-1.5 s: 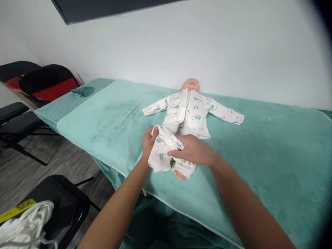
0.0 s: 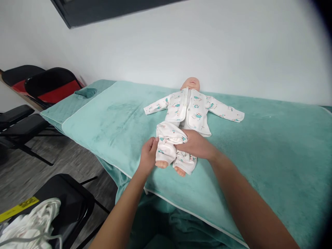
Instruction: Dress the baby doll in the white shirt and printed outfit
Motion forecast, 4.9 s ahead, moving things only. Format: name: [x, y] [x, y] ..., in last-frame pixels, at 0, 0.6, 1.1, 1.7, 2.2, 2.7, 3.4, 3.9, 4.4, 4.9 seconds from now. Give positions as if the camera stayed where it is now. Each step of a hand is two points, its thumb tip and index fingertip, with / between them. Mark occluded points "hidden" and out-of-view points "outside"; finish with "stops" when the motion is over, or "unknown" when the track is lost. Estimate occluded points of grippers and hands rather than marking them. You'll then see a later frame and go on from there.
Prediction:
white printed baby pants: [173, 147] [176, 147] [177, 150] [178, 148] [175, 153] [178, 146] [180, 139] stops
left hand: [159, 138]/[159, 148] [152, 126]/[153, 130] [174, 117]/[174, 114] [168, 125]/[168, 124] [159, 138]/[162, 138] [163, 132]/[163, 133] [170, 107]/[170, 109] [170, 116]/[170, 112] [169, 116]/[170, 112] [172, 115]/[170, 111]
right hand: [175, 146]/[174, 144] [190, 124]/[191, 124] [193, 119]/[194, 123] [199, 135]/[199, 139] [192, 149]/[190, 146] [195, 124]/[196, 123] [202, 113]/[205, 114] [200, 121]/[201, 119] [202, 118]/[202, 118] [201, 115]/[208, 117]

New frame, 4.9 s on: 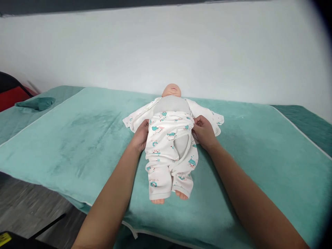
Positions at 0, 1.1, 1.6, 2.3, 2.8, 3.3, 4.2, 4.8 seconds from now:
left hand: [158, 127]/[155, 122] [151, 113]/[147, 116] [154, 120]/[154, 119] [161, 129]/[162, 125] [157, 124]/[156, 123] [158, 120]/[159, 119] [152, 117]/[152, 117] [148, 115]/[147, 119]
right hand: [188, 125]/[196, 125] [182, 108]/[184, 109] [187, 115]/[188, 118] [185, 129]/[182, 122] [184, 121]/[184, 117] [188, 120]/[191, 120] [171, 110]/[175, 108] [165, 102]/[168, 101]

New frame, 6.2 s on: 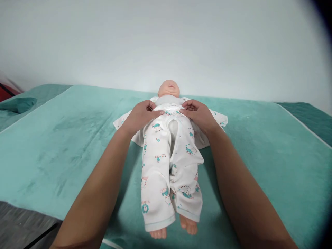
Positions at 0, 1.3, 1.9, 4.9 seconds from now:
white printed baby pants: [172, 163] [175, 156] [173, 155] [174, 162]
left hand: [164, 112]/[155, 112] [152, 103]/[149, 106] [150, 107]/[154, 104] [153, 120]/[156, 117]
right hand: [180, 111]/[182, 107] [186, 107]/[186, 108] [184, 109]/[186, 107] unknown

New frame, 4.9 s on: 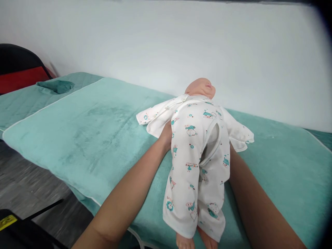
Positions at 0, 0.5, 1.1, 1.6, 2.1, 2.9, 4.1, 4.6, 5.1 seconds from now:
white printed baby pants: [199, 163] [199, 163] [197, 158] [198, 166] [200, 167] [205, 174] [196, 173] [195, 164] [195, 165]
baby doll: [200, 138] [200, 139] [196, 141] [196, 145] stops
left hand: [184, 120]/[186, 117] [183, 118]/[187, 120] [178, 136]/[179, 126] [188, 233]/[187, 206] [191, 233]/[193, 227] outside [177, 226]/[181, 220] [176, 225]/[185, 220] [177, 221]/[184, 207]

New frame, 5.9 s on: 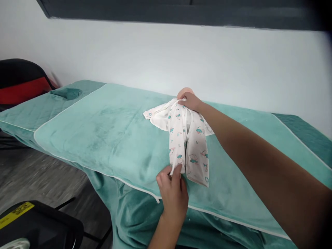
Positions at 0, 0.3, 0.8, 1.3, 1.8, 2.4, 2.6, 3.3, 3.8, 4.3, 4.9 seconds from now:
white printed baby pants: [187, 142] [190, 141] [189, 142] [186, 141] [187, 139] [194, 136] [193, 135] [197, 138] [192, 142] stops
white printed baby shirt: [181, 116] [181, 116] [181, 116] [181, 116] [181, 116] [181, 116] [181, 116] [181, 116] [181, 116] [187, 116] [188, 114]
left hand: [174, 177]/[180, 166] [176, 182]/[180, 169] [162, 135]/[165, 131] [166, 131]/[168, 130] [170, 133]/[173, 130] [174, 133]/[176, 126] [175, 134]/[176, 126] [173, 134]/[174, 135] [170, 133]/[170, 136] [159, 128]/[161, 124] [159, 128]/[160, 123]
right hand: [179, 102]/[180, 100] [180, 100]/[181, 100] [184, 103]/[182, 101] [171, 108]/[173, 106] [190, 104]/[186, 101] [195, 136]/[193, 131] [196, 134]/[192, 131] [194, 136]/[192, 128] [203, 140]/[200, 142] [221, 127]/[224, 128] [204, 133]/[208, 126]

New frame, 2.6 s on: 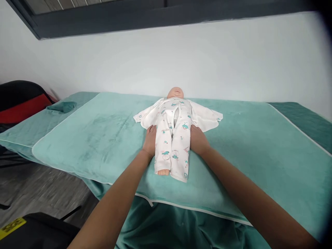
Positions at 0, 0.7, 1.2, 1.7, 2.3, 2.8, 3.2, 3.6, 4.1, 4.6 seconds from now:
white printed baby pants: [173, 138] [175, 141] [170, 146] stops
white printed baby shirt: [177, 113] [177, 113] [177, 113] [180, 117] [177, 115] [176, 116] [175, 116] [176, 118] stops
left hand: [165, 137]/[166, 129] [163, 136]/[164, 138] [159, 136]/[160, 139] [149, 133]/[151, 128] [149, 132]/[150, 127] [146, 130]/[142, 124] [146, 129]/[142, 122] [146, 129]/[141, 122] [153, 118]/[159, 117] [177, 131]/[184, 130]
right hand: [186, 134]/[183, 132] [184, 137]/[182, 129] [192, 140]/[189, 142] [212, 125]/[215, 126] [189, 134]/[193, 127] [180, 136]/[189, 133] [174, 126]/[183, 132] [179, 105]/[180, 110] [176, 112]/[176, 111] [175, 109]/[168, 102]

